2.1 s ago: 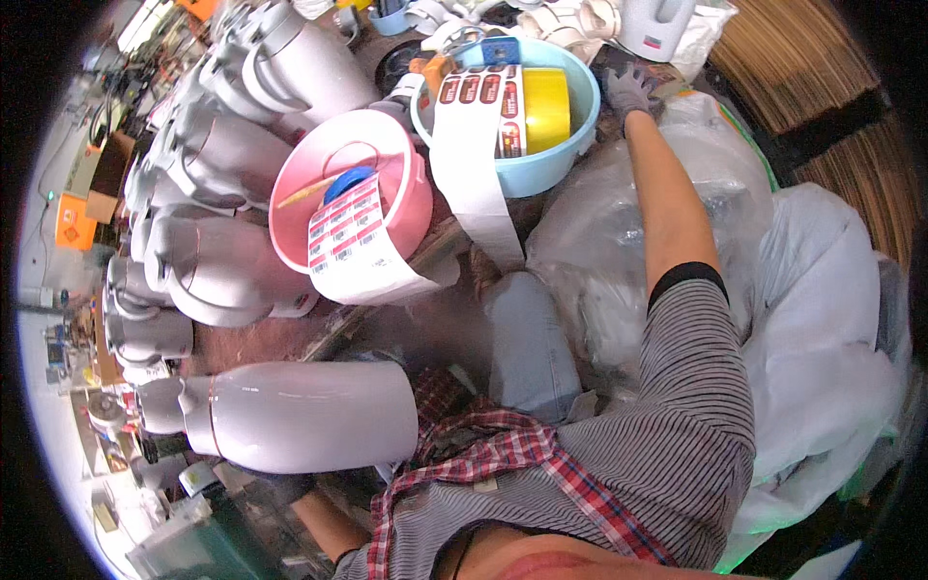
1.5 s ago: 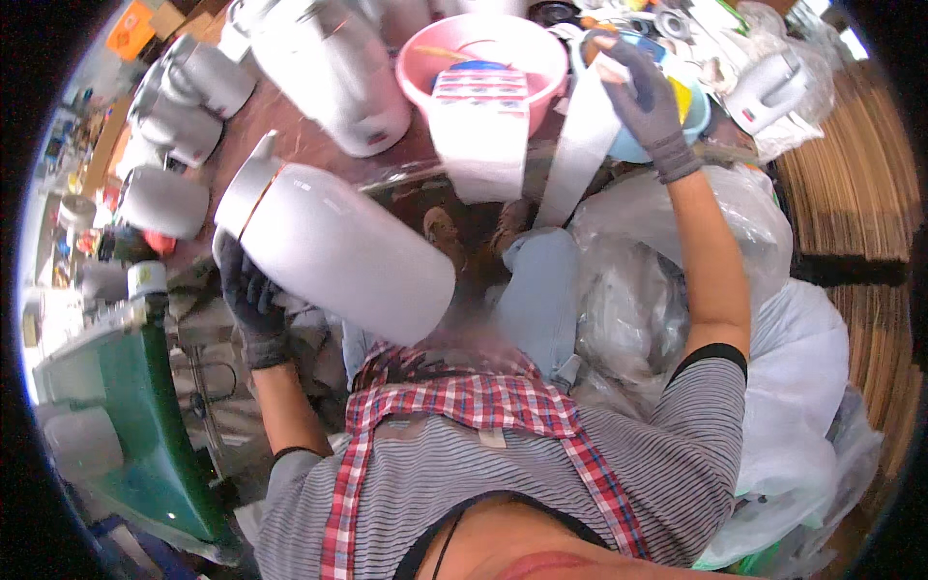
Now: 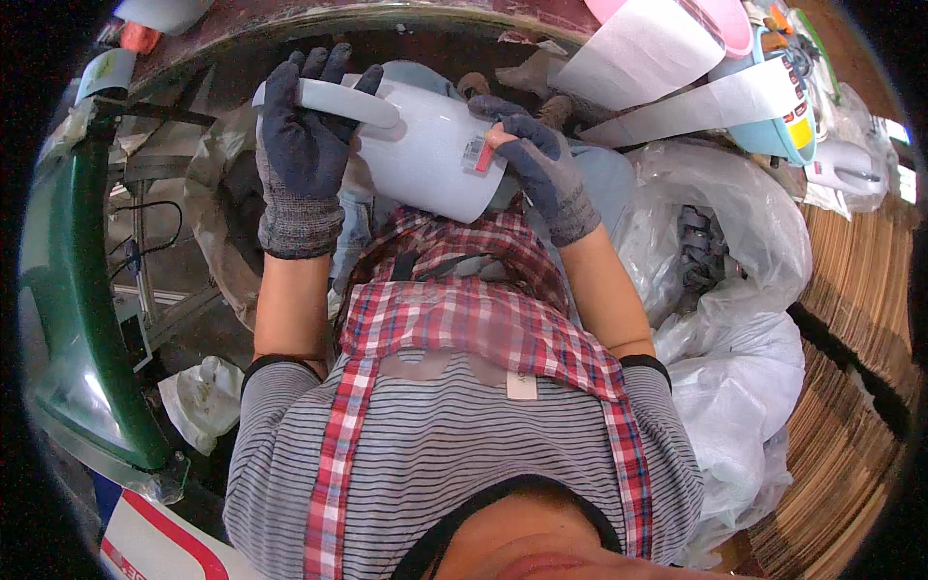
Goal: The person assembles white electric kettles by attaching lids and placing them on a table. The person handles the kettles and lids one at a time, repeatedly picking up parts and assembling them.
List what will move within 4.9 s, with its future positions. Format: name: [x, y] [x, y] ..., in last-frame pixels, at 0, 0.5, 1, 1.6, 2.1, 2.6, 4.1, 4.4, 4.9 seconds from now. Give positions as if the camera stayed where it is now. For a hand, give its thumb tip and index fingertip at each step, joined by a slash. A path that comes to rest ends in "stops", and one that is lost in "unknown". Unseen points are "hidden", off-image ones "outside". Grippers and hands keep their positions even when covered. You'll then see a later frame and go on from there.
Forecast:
white kettle body: [420, 148] [417, 150] [402, 156] [363, 166] [338, 179] [391, 178] [381, 164] [364, 130] [331, 97]
red and white barcode sticker: [477, 154] [468, 151] [461, 159] [428, 175] [406, 203] [479, 181] hidden [419, 146] [387, 79]
brown oval sticker: hidden hidden hidden hidden hidden [670, 121] [401, 205] [342, 190] [312, 154]
left hand: [283, 71]/[301, 54] [280, 73]/[296, 54] [261, 120]/[279, 99] [253, 124]/[263, 107] [222, 107]/[247, 94] [302, 66]/[307, 54] [351, 42]/[356, 37] [313, 28]/[328, 23] [246, 11]/outside
right hand: [498, 138]/[487, 137] [484, 142]/[480, 141] [469, 155]/[481, 142] [701, 96]/[712, 68] [797, 89]/[795, 87] [707, 133]/[705, 115] [615, 274]/[632, 256] [555, 385]/[550, 382] [523, 347]/[545, 356]

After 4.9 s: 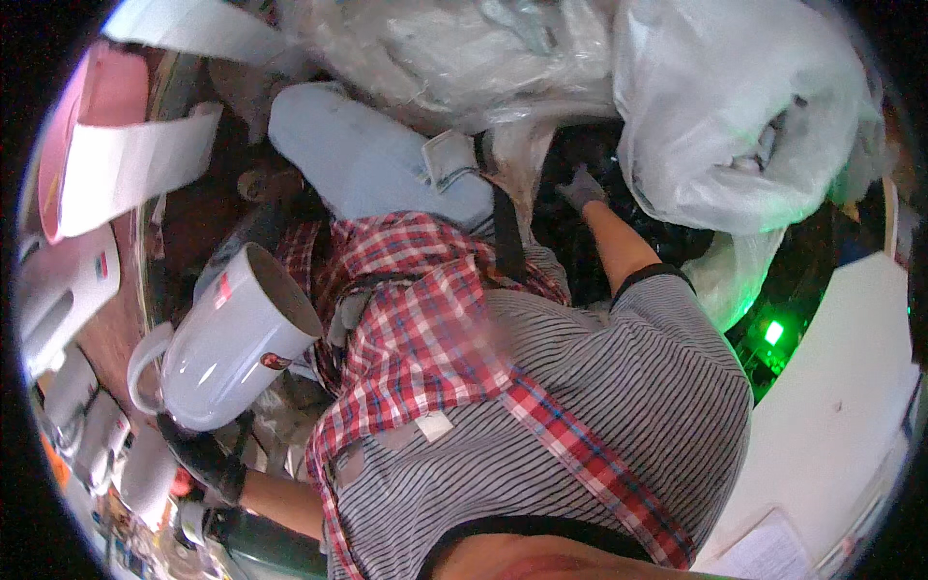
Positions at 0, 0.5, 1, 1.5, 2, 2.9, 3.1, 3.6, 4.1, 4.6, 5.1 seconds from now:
white kettle body: [232, 341] [259, 236] [259, 258] [248, 293] [266, 286] [267, 293] [242, 289] [199, 380] [192, 385] [162, 387] [179, 368]
black round kettle base: hidden [477, 84] [252, 195] [271, 199] [262, 210] [205, 301] hidden hidden hidden hidden hidden
red and white barcode sticker: [223, 287] [220, 183] [207, 210] [225, 224] [230, 228] [205, 254] [228, 228] hidden hidden hidden hidden
brown oval sticker: [276, 361] [300, 238] [313, 233] [318, 260] [335, 259] [315, 275] hidden hidden hidden hidden hidden
left hand: [164, 424]/[157, 406] [204, 350]/[204, 325] [226, 384]/[222, 357] [211, 431]/[205, 407] [228, 414]/[226, 393] [233, 389]/[236, 359] [206, 421]/[199, 398] [169, 426]/[143, 418] [172, 428]/[140, 455] [199, 394]/[117, 412] [196, 336]/[103, 397]
right hand: [553, 185]/[577, 163] [482, 124]/[502, 72] [275, 216]/[247, 172] [226, 221]/[219, 187] [261, 239]/[222, 178] [262, 345]/[172, 274] [245, 248]/[212, 178] [736, 108]/[765, 87] [721, 124]/[735, 84] unknown

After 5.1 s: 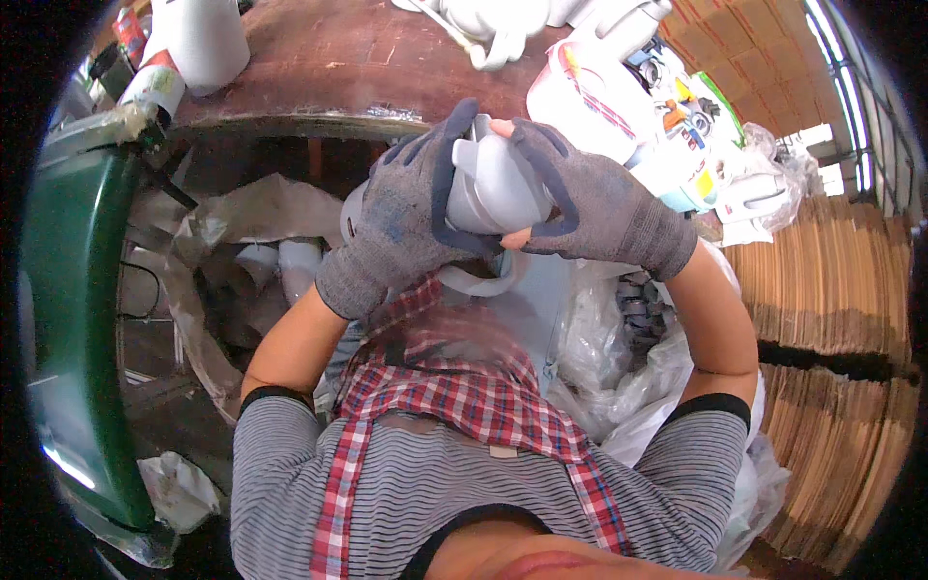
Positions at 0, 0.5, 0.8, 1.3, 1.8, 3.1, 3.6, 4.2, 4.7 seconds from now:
white kettle body: [457, 210] [477, 202] [465, 195] [458, 187] [405, 177] [488, 50] stops
white kettle body: hidden hidden hidden hidden hidden [294, 324] [210, 271] [273, 211] [429, 278]
white kettle lid: [503, 181] [512, 175] [491, 170] [464, 155] [438, 115] hidden hidden hidden hidden
left hand: [491, 240]/[470, 106] [502, 234]/[483, 109] [492, 229]/[463, 108] [468, 218]/[421, 90] [306, 135]/[251, 36] [204, 261]/[203, 239] [130, 195]/[128, 175] [168, 157]/[178, 153] [415, 214]/[419, 165]
right hand: [511, 245]/[502, 120] [519, 224]/[502, 108] [528, 169]/[516, 119] [501, 207]/[486, 104] [450, 179]/[491, 102] [559, 182]/[594, 156] [646, 334]/[645, 338] [639, 332]/[656, 336] [661, 351]/[654, 331]

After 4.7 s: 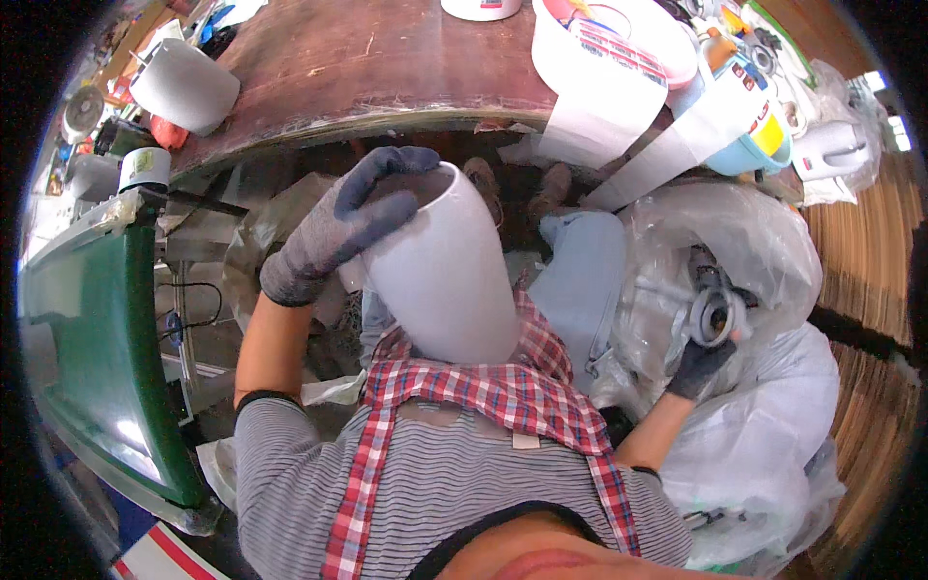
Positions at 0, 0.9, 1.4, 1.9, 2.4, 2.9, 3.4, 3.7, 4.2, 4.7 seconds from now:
white kettle body: [442, 268] [467, 273] [477, 276] [465, 279] [471, 278] [465, 269] [476, 279] [483, 272] [461, 263] [453, 263]
kettle collar with handle: [715, 315] [481, 161] [501, 171] [474, 176] [474, 182] [457, 161] [476, 175] [474, 171] [428, 155] [413, 160]
strip of barcode labels: [606, 99] [606, 99] [606, 99] [606, 99] [606, 99] [606, 99] [606, 99] [606, 99] [606, 112] [611, 135]
left hand: [410, 207]/[423, 148] [462, 300]/[441, 138] [468, 303]/[449, 149] [432, 199]/[448, 124] [442, 170]/[464, 154] [414, 133]/[436, 118] [452, 153]/[472, 152] [462, 189]/[467, 157] [410, 164]/[411, 162] [400, 162]/[405, 147]
right hand: [735, 331]/[730, 306] [504, 227]/[503, 153] [527, 234]/[523, 155] [502, 169]/[500, 159] [494, 158]/[481, 156] [551, 133]/[525, 139] [524, 155]/[489, 159] [523, 155]/[507, 144] [668, 105]/[660, 67] [666, 109]/[667, 77]

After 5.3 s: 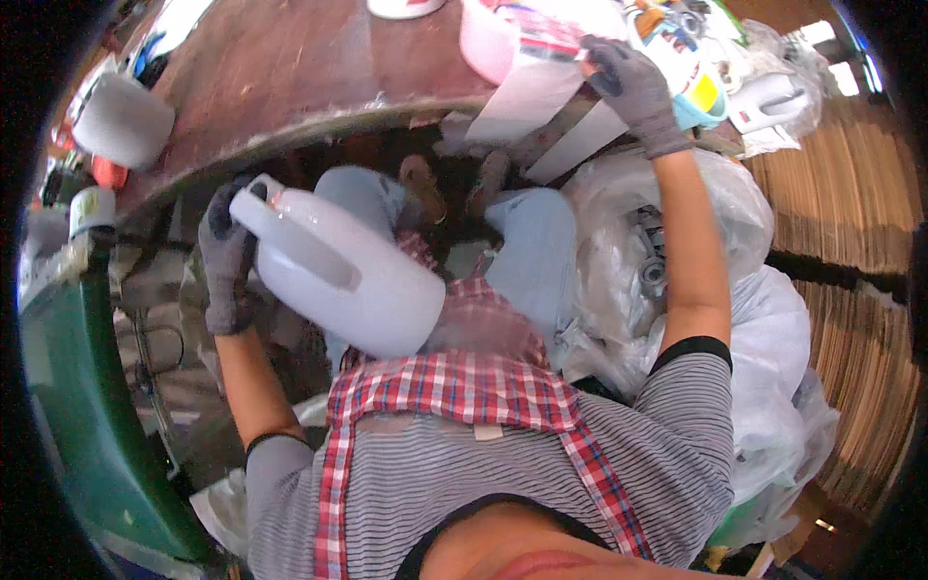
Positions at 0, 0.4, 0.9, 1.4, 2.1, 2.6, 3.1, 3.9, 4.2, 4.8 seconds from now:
white kettle body: [348, 275] [332, 285] [326, 289] [330, 287] [335, 285] [343, 280] [339, 282] [347, 270] [346, 274] [338, 269]
kettle collar with handle: [258, 206] [221, 235] [214, 242] [230, 235] [247, 214] [252, 208] [251, 197] [276, 178] [277, 178] [288, 163]
red and white barcode sticker: [584, 61] [435, 255] [393, 291] [394, 311] [410, 304] [417, 298] [413, 281] hidden hidden hidden
brown oval sticker: hidden hidden hidden hidden hidden hidden hidden [417, 285] [413, 286] [385, 296]
left hand: [253, 201]/[248, 179] [218, 235]/[214, 222] [214, 242]/[210, 233] [221, 250]/[226, 227] [228, 228]/[234, 209] [235, 224]/[240, 204] [231, 208]/[239, 197] [265, 180]/[264, 170] [265, 177]/[264, 174] [261, 169]/[268, 161]
right hand: [589, 64]/[591, 45] [455, 241]/[446, 231] [403, 284]/[397, 277] [541, 188]/[558, 144] [680, 44]/[678, 34] [681, 52]/[678, 46] [679, 45]/[684, 38] [429, 271]/[423, 268] [424, 270]/[420, 270] [549, 292]/[555, 280]

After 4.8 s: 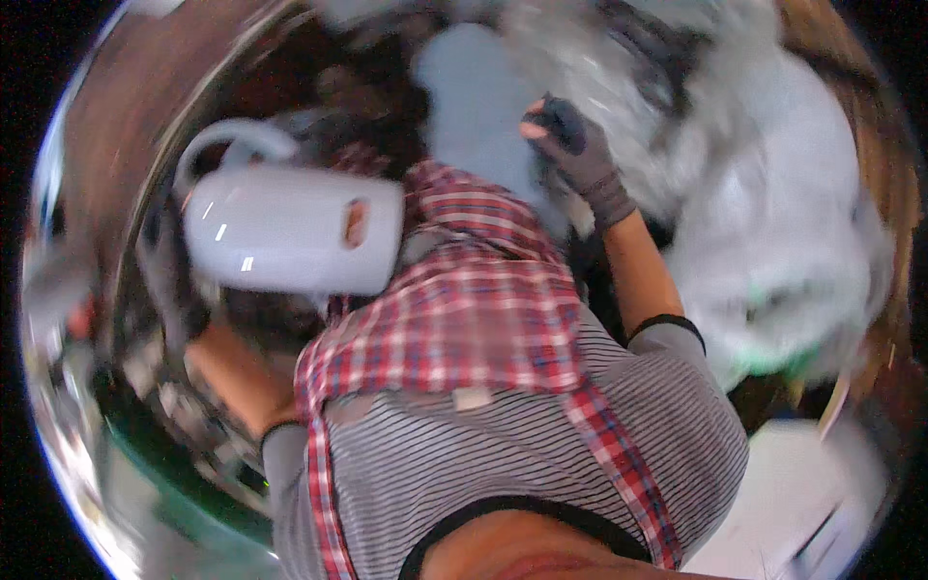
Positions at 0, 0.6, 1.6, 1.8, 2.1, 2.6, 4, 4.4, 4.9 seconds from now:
white kettle body: [293, 228] [250, 226] [352, 136] [360, 134] [371, 144] [396, 160] [264, 179] [285, 176] [242, 189]
black round kettle base: hidden hidden [559, 114] [488, 101] [509, 118] [524, 139] hidden hidden hidden
kettle collar with handle: [186, 177] [160, 157] [220, 155] [226, 167] [237, 170] [261, 178] [132, 173] [167, 162] [116, 190]
red and white barcode sticker: hidden [310, 184] [363, 63] [395, 59] [426, 70] [446, 90] [356, 211] [371, 211] [330, 213]
brown oval sticker: [354, 223] [290, 250] [362, 145] [408, 149] [442, 146] [459, 164] hidden hidden hidden
left hand: [164, 205]/[170, 190] [121, 205]/[132, 181] [212, 191]/[234, 164] [224, 191]/[243, 161] [236, 196]/[249, 175] [259, 200]/[271, 181] [137, 197]/[131, 169] [176, 182]/[165, 144] [124, 218]/[105, 177]
right hand: [526, 138]/[530, 120] [584, 280]/[613, 266] [605, 106]/[600, 71] [498, 65]/[490, 24] [493, 116]/[475, 39] [527, 134]/[514, 70] [721, 84]/[766, 91] [690, 124]/[716, 105] [748, 209]/[773, 196]

